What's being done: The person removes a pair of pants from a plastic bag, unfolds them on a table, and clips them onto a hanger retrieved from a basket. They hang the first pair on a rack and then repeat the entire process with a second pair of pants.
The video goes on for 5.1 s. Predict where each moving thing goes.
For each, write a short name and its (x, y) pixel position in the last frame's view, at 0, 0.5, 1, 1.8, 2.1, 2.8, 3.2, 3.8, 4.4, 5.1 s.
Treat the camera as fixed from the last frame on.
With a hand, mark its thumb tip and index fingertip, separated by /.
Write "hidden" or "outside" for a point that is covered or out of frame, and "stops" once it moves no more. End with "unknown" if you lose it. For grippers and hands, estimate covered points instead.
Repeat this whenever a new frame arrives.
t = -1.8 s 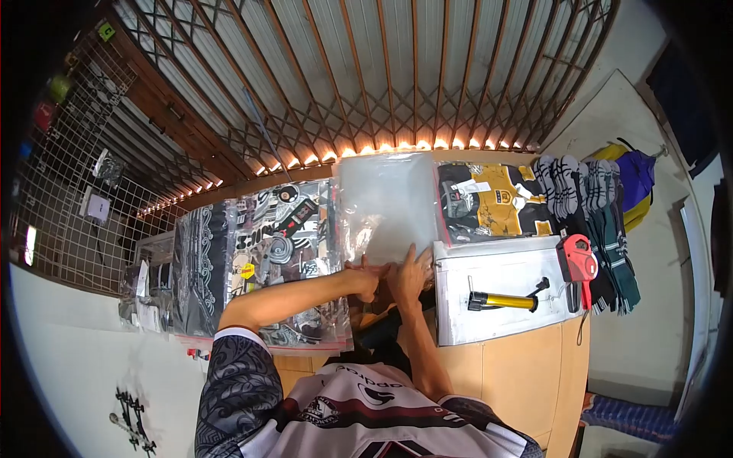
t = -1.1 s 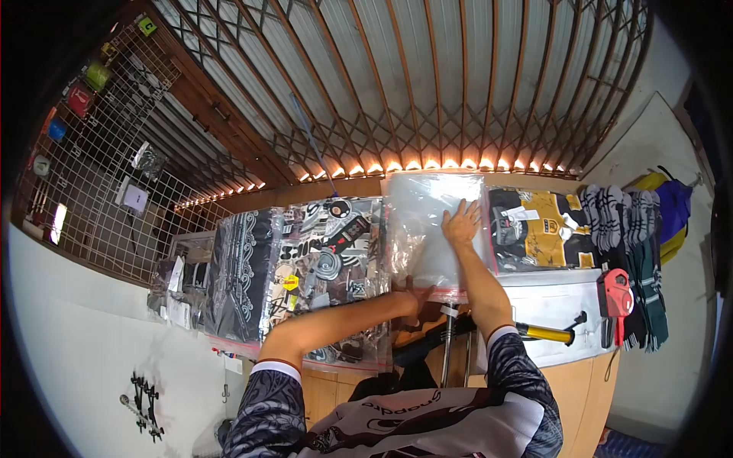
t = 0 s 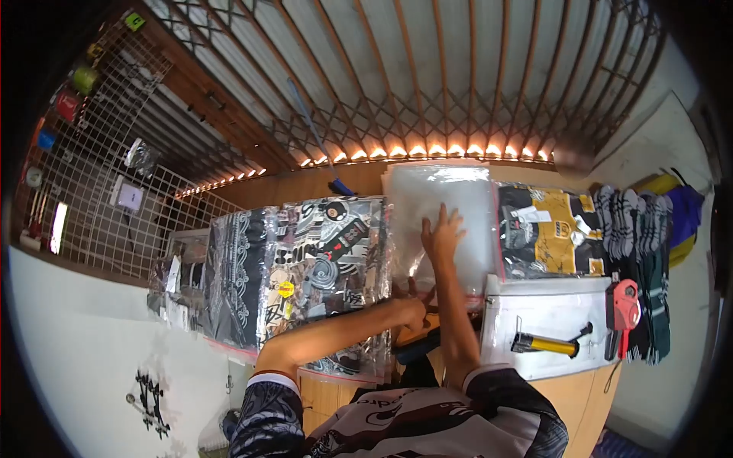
clear plastic bag: (441, 229) (440, 232) (444, 247) stops
left hand: (420, 330)/(435, 297) (418, 328)/(436, 285) (425, 433)/(456, 407) outside/(358, 450) outside outside outside outside outside outside
right hand: (425, 219)/(444, 205) (447, 294)/(477, 280) (415, 381)/(436, 365) outside outside outside outside outside outside outside

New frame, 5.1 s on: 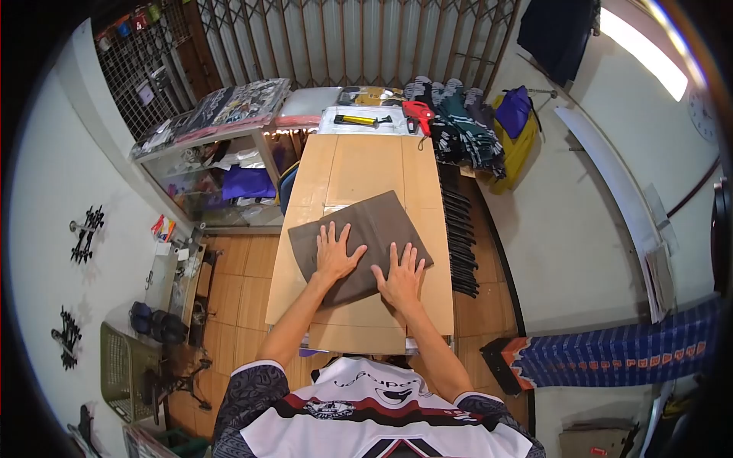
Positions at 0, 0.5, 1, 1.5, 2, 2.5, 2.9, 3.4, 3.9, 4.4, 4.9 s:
dark brown pants with tags: (361, 246) (370, 237) (372, 228) (366, 237) (368, 262) (373, 267) (373, 269) (371, 299) (373, 316) (369, 264) (369, 264)
left hand: (364, 249)/(347, 224) (355, 214)/(351, 195) (358, 202)/(356, 195) (348, 292)/(349, 284) (358, 278)/(360, 262) (370, 199)/(357, 185) (375, 210)/(370, 206) (361, 421)/(361, 414) (364, 447)/(366, 439) (281, 454)/(285, 456) outside
right hand: (376, 269)/(396, 245) (361, 275)/(391, 251) (361, 262)/(392, 241) (455, 292)/(463, 286) (370, 315)/(392, 294) (355, 317)/(381, 292) (359, 318)/(385, 296) (399, 412)/(398, 392) (400, 442)/(401, 427) (403, 451)/(399, 452) (322, 413)/(319, 416)

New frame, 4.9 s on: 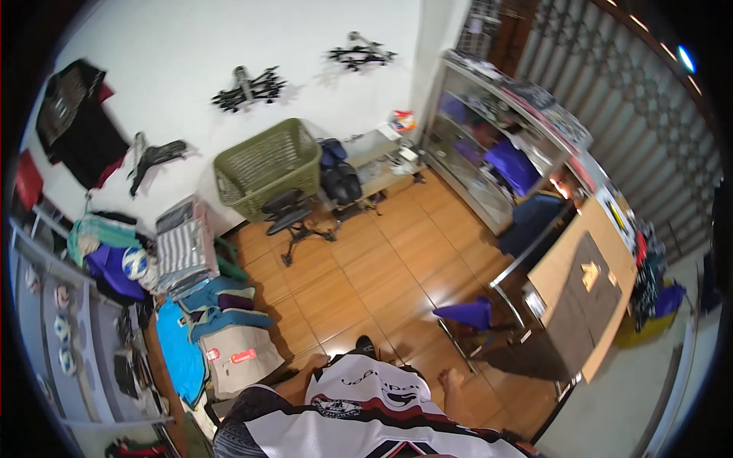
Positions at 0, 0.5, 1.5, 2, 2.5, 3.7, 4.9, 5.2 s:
black clip hanger: hidden (250, 96) (250, 96) (250, 96) (250, 96) (412, 293) (550, 341) (578, 312)
left hand: (333, 364)/(329, 362) (306, 287)/(307, 285) (229, 143)/(227, 147) (224, 106)/(223, 114) (223, 102)/(225, 107) (388, 246)/(391, 241) (548, 296)/(550, 293) (566, 275)/(562, 265)
right hand: (450, 368)/(445, 369) (410, 302)/(408, 302) (299, 113)/(301, 113) (277, 77)/(286, 79) (280, 78)/(284, 79) (439, 343)/(441, 345) (554, 389)/(555, 392) (592, 353)/(592, 357)

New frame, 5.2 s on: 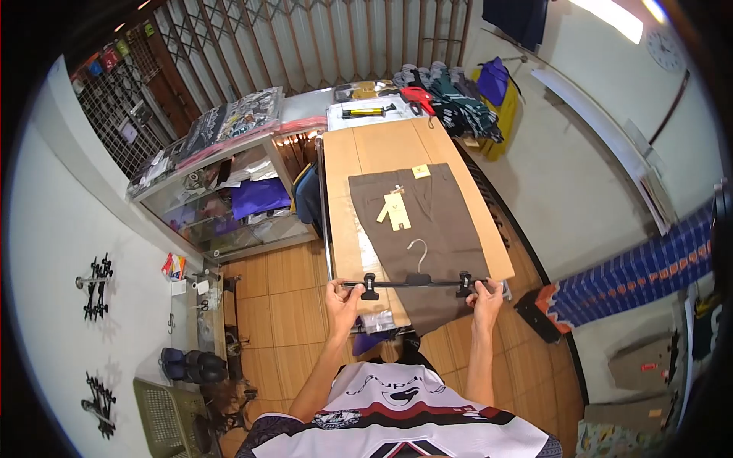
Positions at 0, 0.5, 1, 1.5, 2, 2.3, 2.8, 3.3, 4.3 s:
black clip hanger: (417, 282) (415, 200) (402, 168) stops
left hand: (359, 285)/(347, 279) (375, 213)/(357, 211) (372, 180)/(351, 174) (368, 179)/(347, 173) (369, 178)/(348, 172) (368, 177)/(346, 172) (369, 177)/(347, 172) (362, 178)/(352, 180) (354, 181)/(344, 179)
right hand: (479, 281)/(485, 278) (464, 190)/(469, 191) (445, 163)/(453, 162) (444, 159)/(448, 160) (448, 160)/(449, 160) (447, 160)/(449, 160) (392, 149)/(391, 142) (362, 161)/(364, 157) (371, 161)/(369, 153)

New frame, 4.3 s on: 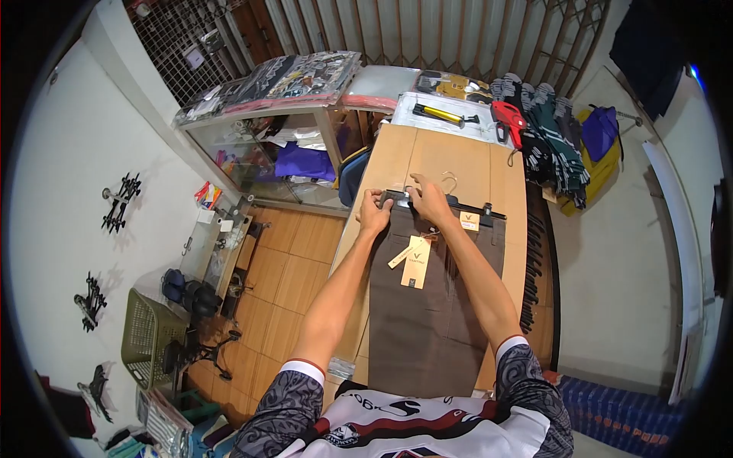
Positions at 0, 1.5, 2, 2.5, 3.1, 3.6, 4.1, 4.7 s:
dark brown pants with tags: (429, 298) (425, 296) (427, 294) (424, 295) (427, 296) (433, 310) (416, 376) outside
black clip hanger: (447, 204) (454, 197) (455, 196) (453, 205) (455, 204) (467, 236) (439, 420) outside
left hand: (389, 201)/(378, 193) (506, 177)/(484, 192) (505, 174)/(484, 187) (505, 189)/(486, 201) (396, 202)/(386, 198) (384, 224)/(392, 225) (347, 386)/(354, 376) outside
right hand: (412, 189)/(415, 177) (500, 224)/(501, 221) (499, 226)/(500, 224) (502, 225)/(503, 223) (504, 231)/(504, 222) (529, 271)/(524, 265) (483, 457)/(495, 450) outside

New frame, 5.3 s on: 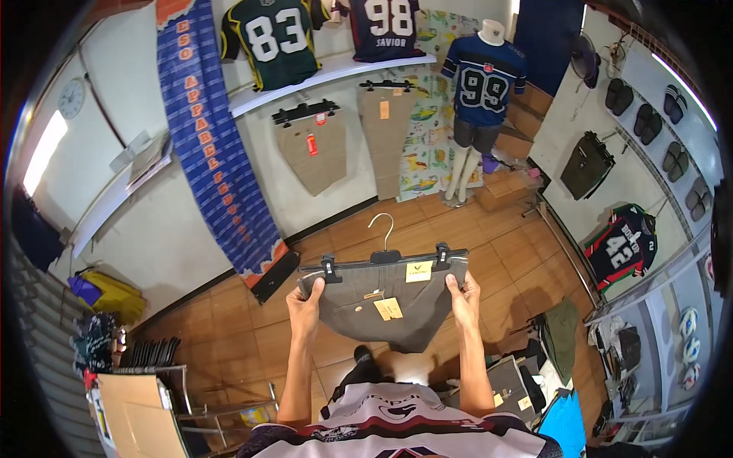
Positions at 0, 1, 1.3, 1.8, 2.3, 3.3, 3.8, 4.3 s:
dark brown pants with tags: (387, 300) (437, 143) (430, 123) (417, 109) (404, 105) (399, 113) (392, 116) (392, 116)
black clip hanger: (385, 259) (435, 126) (425, 109) (409, 96) (397, 92) (390, 97) (384, 95) (384, 95)
left hand: (320, 280)/(324, 281) (402, 124)/(401, 126) (401, 103)/(399, 107) (391, 91)/(390, 95) (380, 89)/(378, 93) (374, 95)/(371, 98) (398, 203)/(397, 209) (408, 231)/(412, 237)
right hand: (448, 275)/(447, 270) (474, 129)/(474, 129) (459, 109)/(458, 108) (439, 95)/(439, 97) (424, 92)/(424, 93) (416, 97)/(417, 99) (462, 184)/(461, 188) (472, 211)/(470, 215)

